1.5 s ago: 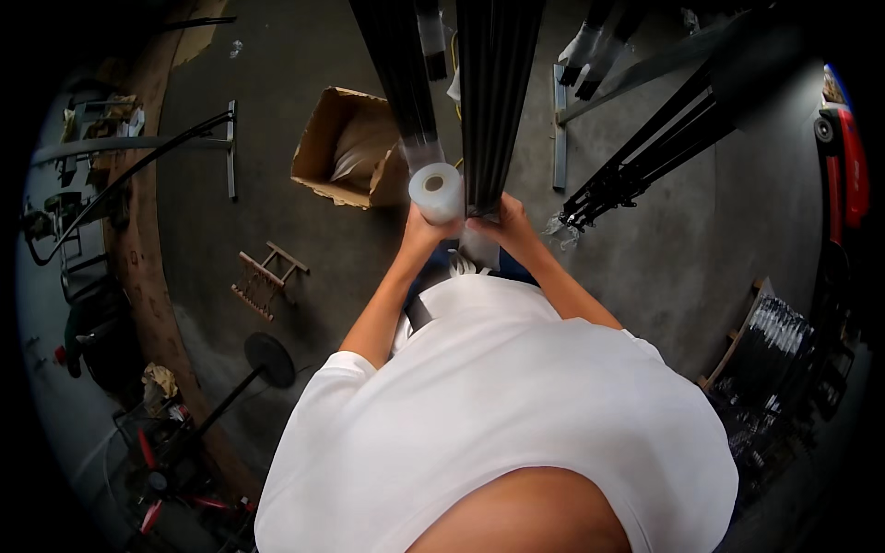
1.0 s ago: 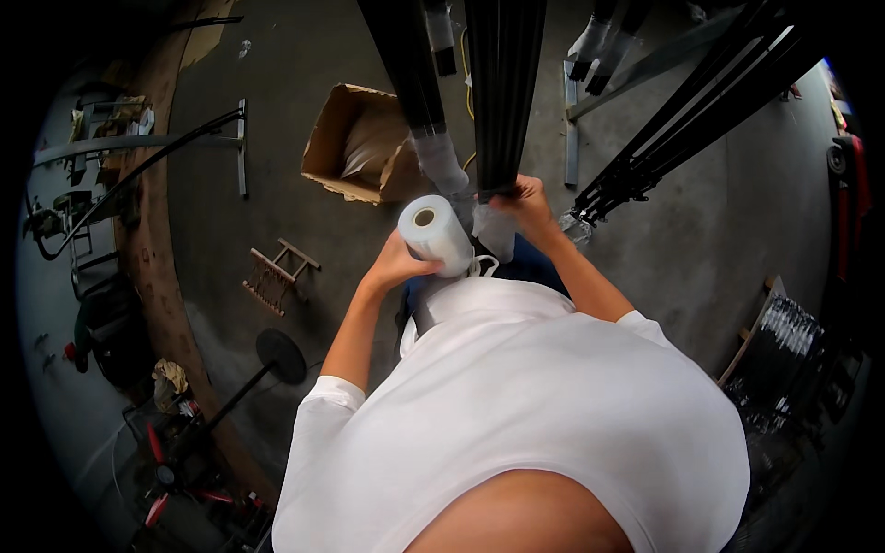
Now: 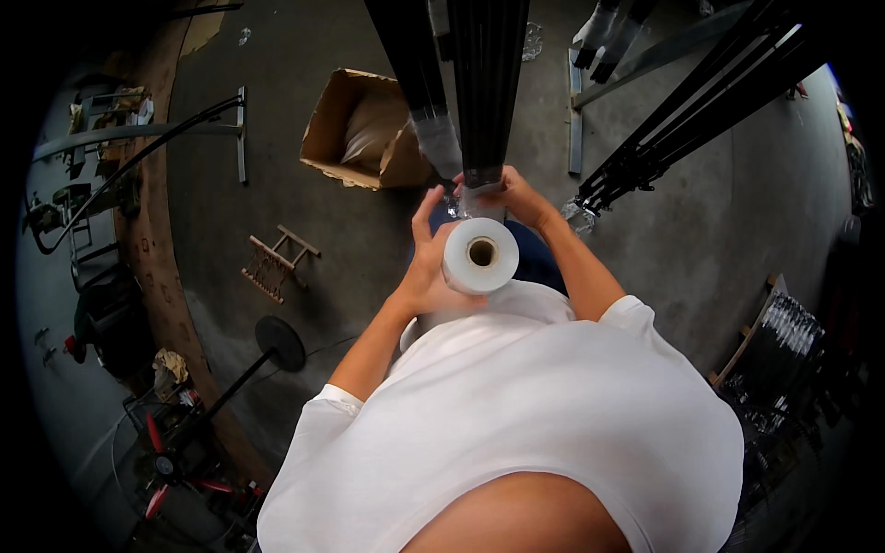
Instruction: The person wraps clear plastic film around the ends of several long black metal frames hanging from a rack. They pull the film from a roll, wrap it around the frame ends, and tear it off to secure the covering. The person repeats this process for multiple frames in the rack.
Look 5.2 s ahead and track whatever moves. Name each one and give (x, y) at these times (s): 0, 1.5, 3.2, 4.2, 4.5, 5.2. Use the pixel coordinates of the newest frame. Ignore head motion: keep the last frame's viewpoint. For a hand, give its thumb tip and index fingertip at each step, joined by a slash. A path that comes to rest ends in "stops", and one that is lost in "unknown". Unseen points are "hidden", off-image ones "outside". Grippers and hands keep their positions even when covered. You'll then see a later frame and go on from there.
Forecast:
roll of clear plastic film: (480, 257) (430, 230) (745, 12) outside outside hidden
bundle of black frames with wrapped ends: (487, 83) (496, 56) hidden hidden hidden hidden
left hand: (488, 296)/(473, 225) (448, 255)/(422, 217) (745, 26)/outside outside outside unknown
right hand: (478, 206)/(460, 180) (503, 189)/(494, 169) unknown

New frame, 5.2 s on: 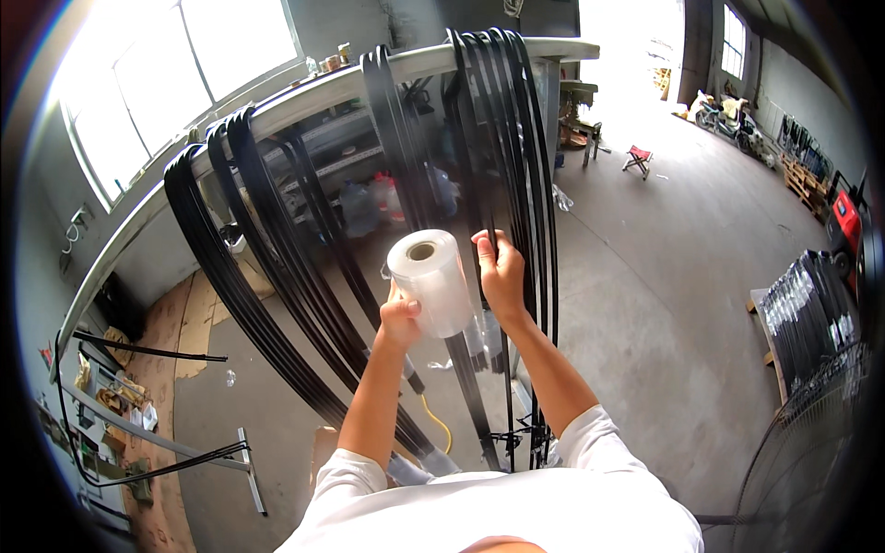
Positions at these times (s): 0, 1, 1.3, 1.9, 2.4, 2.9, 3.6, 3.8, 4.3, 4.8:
roll of clear plastic film: (431, 282) (426, 285) (431, 286) (432, 288) (398, 288) (388, 368) (332, 400) (287, 335) outside (408, 14)
bundle of long black metal frames: (412, 187) (412, 187) (412, 187) (450, 224) (399, 220) (409, 348) (331, 281) stops
small bunch of black metal frames: (532, 221) (531, 223) (566, 219) (565, 324) stops
left hand: (416, 306)/(433, 257) (409, 310)/(415, 260) (415, 313)/(422, 260) (417, 311)/(433, 261) (372, 304)/(396, 261) (354, 379)/(387, 346) (343, 439)/(331, 365) (288, 387)/(280, 300) (354, 129)/(347, 92) (391, 140)/(384, 107)
right hand: (482, 236)/(479, 241) (503, 223)/(500, 228) (560, 220)/(572, 208) (500, 212)/(493, 214) (415, 242)/(415, 250) (430, 327)/(414, 311) (361, 449)/(356, 373) (302, 399)/(308, 299) (391, 21)/outside (396, 38)/(430, 14)

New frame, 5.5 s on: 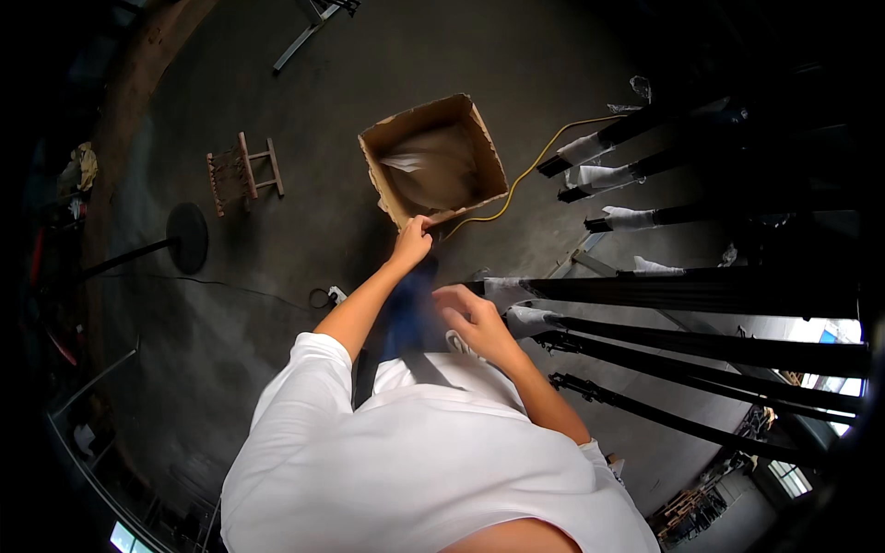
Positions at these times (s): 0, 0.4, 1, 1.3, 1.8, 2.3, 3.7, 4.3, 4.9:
white foam wrapping sheet: (407, 163) (404, 163) (504, 217) (560, 353) (553, 436) (534, 380) (520, 397) (537, 411) (524, 412)
bundle of long black metal frames: (705, 380) (705, 380) (705, 380) (705, 380) (626, 284) (616, 288) (616, 316) (621, 324) (612, 323)
left hand: (426, 233)/(428, 219) (421, 182)/(414, 168) (458, 292)/(480, 281) (549, 415)/(560, 399) (570, 323)/(573, 305) (554, 324)/(554, 314) (532, 367)/(535, 358) (534, 380)/(546, 373) (555, 382)/(565, 369)
right hand: (449, 310)/(442, 293) (455, 304)/(450, 295) (457, 305)/(505, 268) (521, 357)/(542, 337) (561, 391)/(567, 384) (544, 336)/(547, 327) (534, 368)/(534, 359) (545, 370)/(544, 364) (524, 371)/(527, 360)

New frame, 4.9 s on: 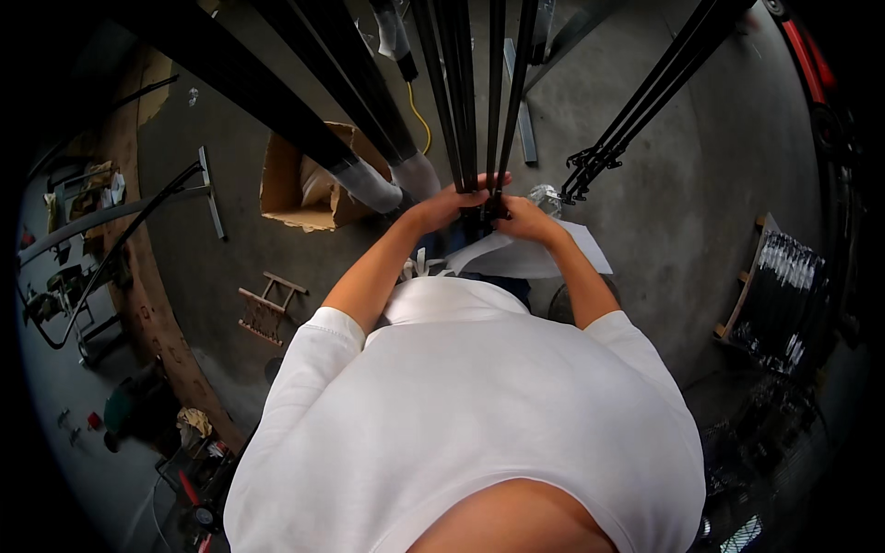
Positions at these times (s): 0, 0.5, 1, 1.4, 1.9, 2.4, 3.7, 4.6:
white foam wrapping sheet: (528, 253) (512, 266) (497, 258) (488, 250) (471, 231) (480, 205) (474, 221) (472, 256)
bundle of long black metal frames: (477, 97) (477, 112) (469, 116) (462, 110) (469, 107) (470, 104) (471, 109) (486, 119)
left hand: (491, 198)/(506, 177) (500, 194)/(515, 180) (476, 227)/(509, 188) (466, 223)/(489, 184) (459, 196)/(460, 185) (449, 194)/(444, 183) (459, 198)/(473, 185) (455, 234)/(468, 226)
right hand: (493, 218)/(489, 208) (509, 239)/(503, 198) (512, 259)/(511, 238) (495, 220)/(498, 220) (483, 206)/(484, 206) (500, 191)/(503, 191) (496, 184)/(489, 180) (495, 216)/(492, 215)

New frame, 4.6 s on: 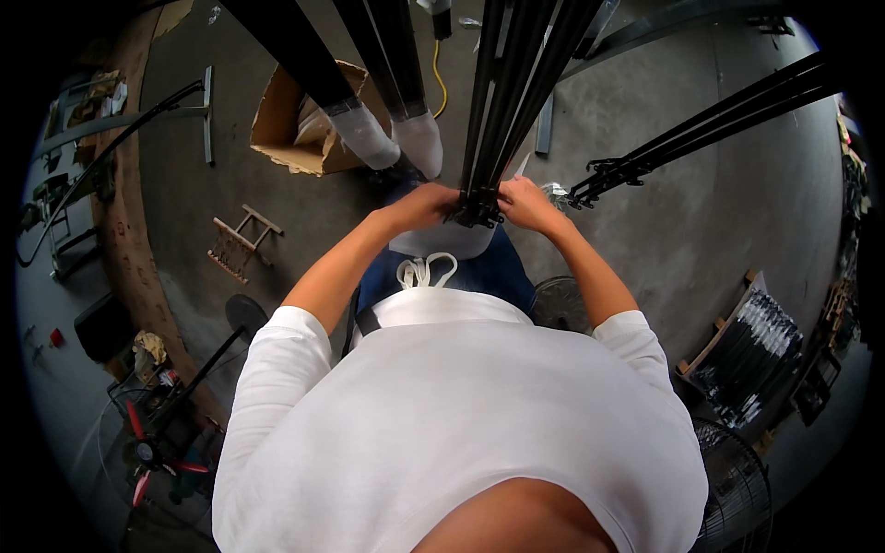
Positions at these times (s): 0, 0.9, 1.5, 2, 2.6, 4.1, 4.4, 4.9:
white foam wrapping sheet: (460, 238) (446, 217) (485, 216) (469, 209) (477, 205) (467, 202) (451, 211) (442, 207)
bundle of long black metal frames: (514, 97) (507, 82) (487, 77) (468, 68) (471, 58) (468, 63) (463, 62) (455, 59)
left hand: (448, 210)/(464, 204) (436, 191)/(442, 182) (423, 182)/(434, 170) (437, 200)/(436, 163) (464, 177)/(464, 164) (422, 181)/(440, 164) (404, 181)/(424, 170) (416, 187)/(422, 174)
right hand: (496, 201)/(492, 199) (510, 180)/(500, 174) (474, 187)/(460, 161) (465, 183)/(453, 164) (504, 185)/(487, 167) (474, 164)/(471, 160) (473, 182)/(472, 179) (470, 178)/(462, 170)

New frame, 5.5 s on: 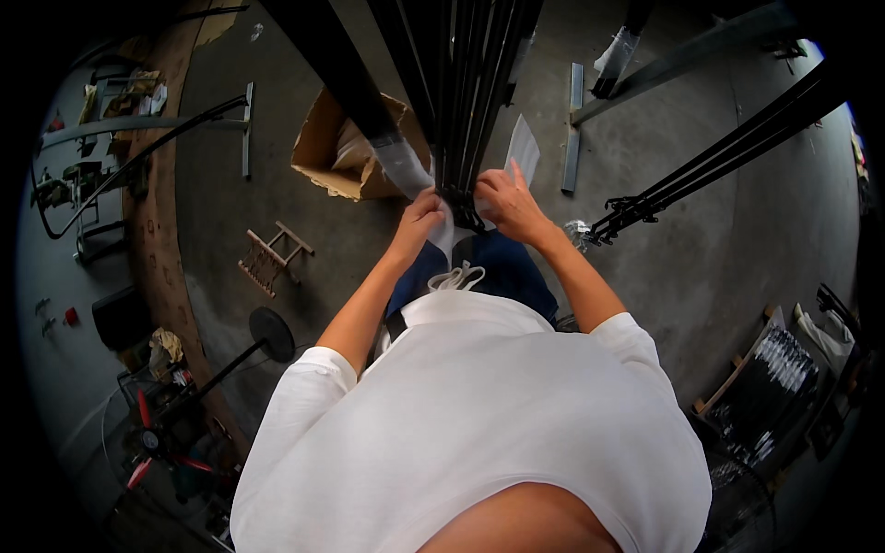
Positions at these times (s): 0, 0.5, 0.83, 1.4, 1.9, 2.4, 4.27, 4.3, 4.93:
white foam wrapping sheet: (463, 221) (462, 232) (452, 224) (483, 220) (491, 213) (483, 235) (536, 246) (534, 245) (524, 203)
bundle of long black metal frames: (477, 97) (509, 99) (488, 99) (488, 104) (496, 105) (511, 101) outside outside outside
left hand: (439, 214)/(438, 214) (457, 217)/(453, 216) (450, 218)/(456, 195) (483, 216)/(473, 202) (488, 223)/(479, 205) (482, 232)/(466, 197) (519, 223)/(526, 206) (519, 222)/(526, 207) (526, 215)/(534, 192)
right hand: (490, 211)/(477, 193) (491, 230)/(499, 202) (486, 228)/(495, 208) (491, 236)/(486, 224) (503, 197)/(503, 192) (484, 229)/(477, 204) (594, 244)/(567, 220) (581, 241)/(572, 211) (538, 205)/(543, 204)

